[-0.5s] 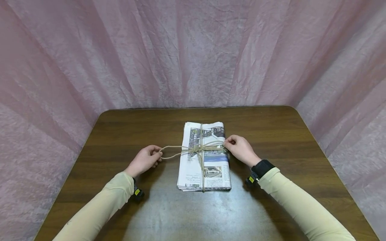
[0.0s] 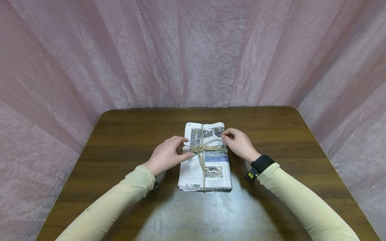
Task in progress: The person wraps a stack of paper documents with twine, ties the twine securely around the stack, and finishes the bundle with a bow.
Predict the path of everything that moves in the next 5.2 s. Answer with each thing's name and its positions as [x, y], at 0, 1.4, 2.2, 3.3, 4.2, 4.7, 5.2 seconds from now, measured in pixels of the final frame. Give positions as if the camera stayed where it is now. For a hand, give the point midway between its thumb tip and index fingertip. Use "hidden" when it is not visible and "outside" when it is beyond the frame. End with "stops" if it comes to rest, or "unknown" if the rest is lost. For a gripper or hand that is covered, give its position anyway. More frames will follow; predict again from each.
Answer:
left hand: [188, 148] [174, 170] [189, 152] [186, 153] [184, 153] [179, 150] [178, 149]
right hand: [220, 136] [214, 142] [203, 160] [224, 168] [223, 158] [203, 137] [206, 140]

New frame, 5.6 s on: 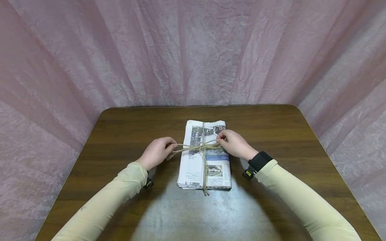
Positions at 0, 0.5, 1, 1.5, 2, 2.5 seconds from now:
left hand: [176, 145] [173, 145] [170, 146] [169, 148] [175, 131] unknown
right hand: [215, 140] [221, 141] [226, 142] [227, 143] [221, 131] unknown

